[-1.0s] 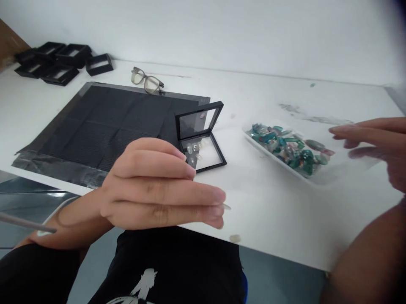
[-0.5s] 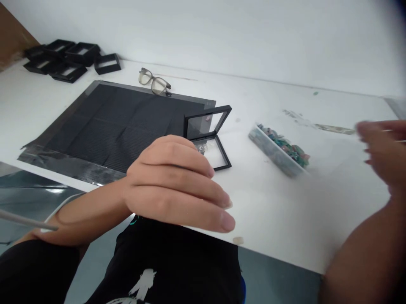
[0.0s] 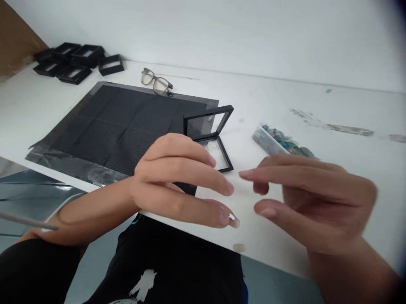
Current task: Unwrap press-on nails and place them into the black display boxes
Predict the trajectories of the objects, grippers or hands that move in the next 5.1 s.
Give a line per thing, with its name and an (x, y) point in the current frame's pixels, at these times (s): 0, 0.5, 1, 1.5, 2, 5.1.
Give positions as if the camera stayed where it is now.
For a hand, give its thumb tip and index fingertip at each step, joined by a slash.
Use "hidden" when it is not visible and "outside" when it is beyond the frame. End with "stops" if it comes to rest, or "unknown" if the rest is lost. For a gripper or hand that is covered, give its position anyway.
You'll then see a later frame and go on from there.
small pale press-on nail: (234, 222) (237, 213) (239, 206) (224, 176) (218, 162) hidden
left hand: (232, 215)/(219, 218) (240, 209)/(238, 213) (233, 200)/(229, 199) (231, 188)/(229, 183) (136, 164)/(165, 175) unknown
right hand: (248, 198)/(248, 172) (235, 228)/(228, 204) (236, 205)/(227, 197) (237, 183)/(228, 175) (220, 166)/(218, 164) (274, 177)/(274, 179)

